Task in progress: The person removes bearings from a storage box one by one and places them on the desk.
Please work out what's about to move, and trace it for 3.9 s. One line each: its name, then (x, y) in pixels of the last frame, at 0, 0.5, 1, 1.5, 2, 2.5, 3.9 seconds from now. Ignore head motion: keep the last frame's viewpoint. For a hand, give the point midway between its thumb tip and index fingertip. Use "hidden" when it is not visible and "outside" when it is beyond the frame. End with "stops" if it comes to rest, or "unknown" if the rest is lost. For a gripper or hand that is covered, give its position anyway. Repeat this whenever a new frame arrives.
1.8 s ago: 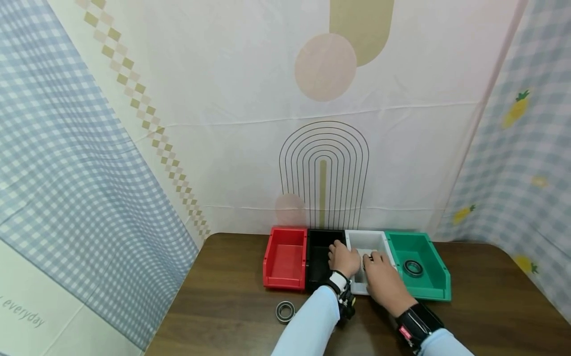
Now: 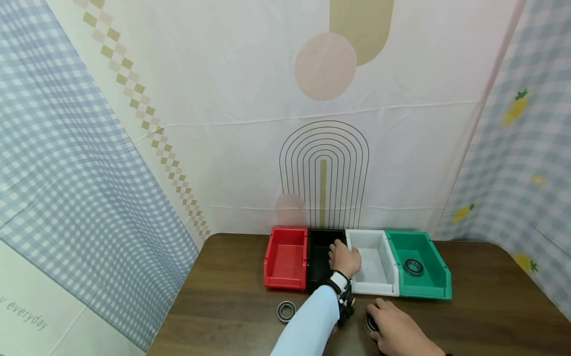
steel ball bearing with black seal: (372, 321) (371, 322) (372, 322) (375, 321) (382, 328) stops
left hand: (348, 242) (348, 242) (348, 242) (355, 246) (357, 266) (361, 268) unknown
right hand: (370, 327) (370, 326) (369, 327) (372, 312) (403, 278) (402, 278) (415, 277)

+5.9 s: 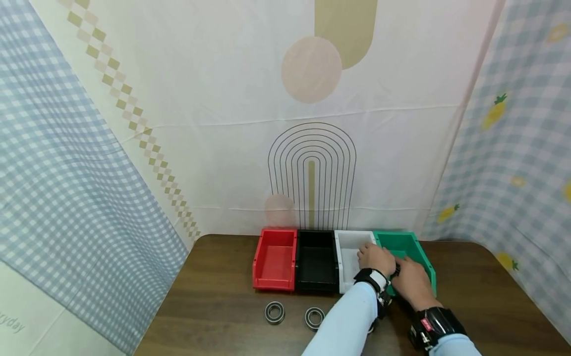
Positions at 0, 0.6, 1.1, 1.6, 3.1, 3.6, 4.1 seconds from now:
steel ball bearing with black seal: (397, 268) (396, 263) (396, 263) (396, 263) (418, 313) (417, 319) (415, 323)
right hand: (395, 266) (394, 267) (394, 266) (394, 261) (411, 309) (413, 320) (410, 327)

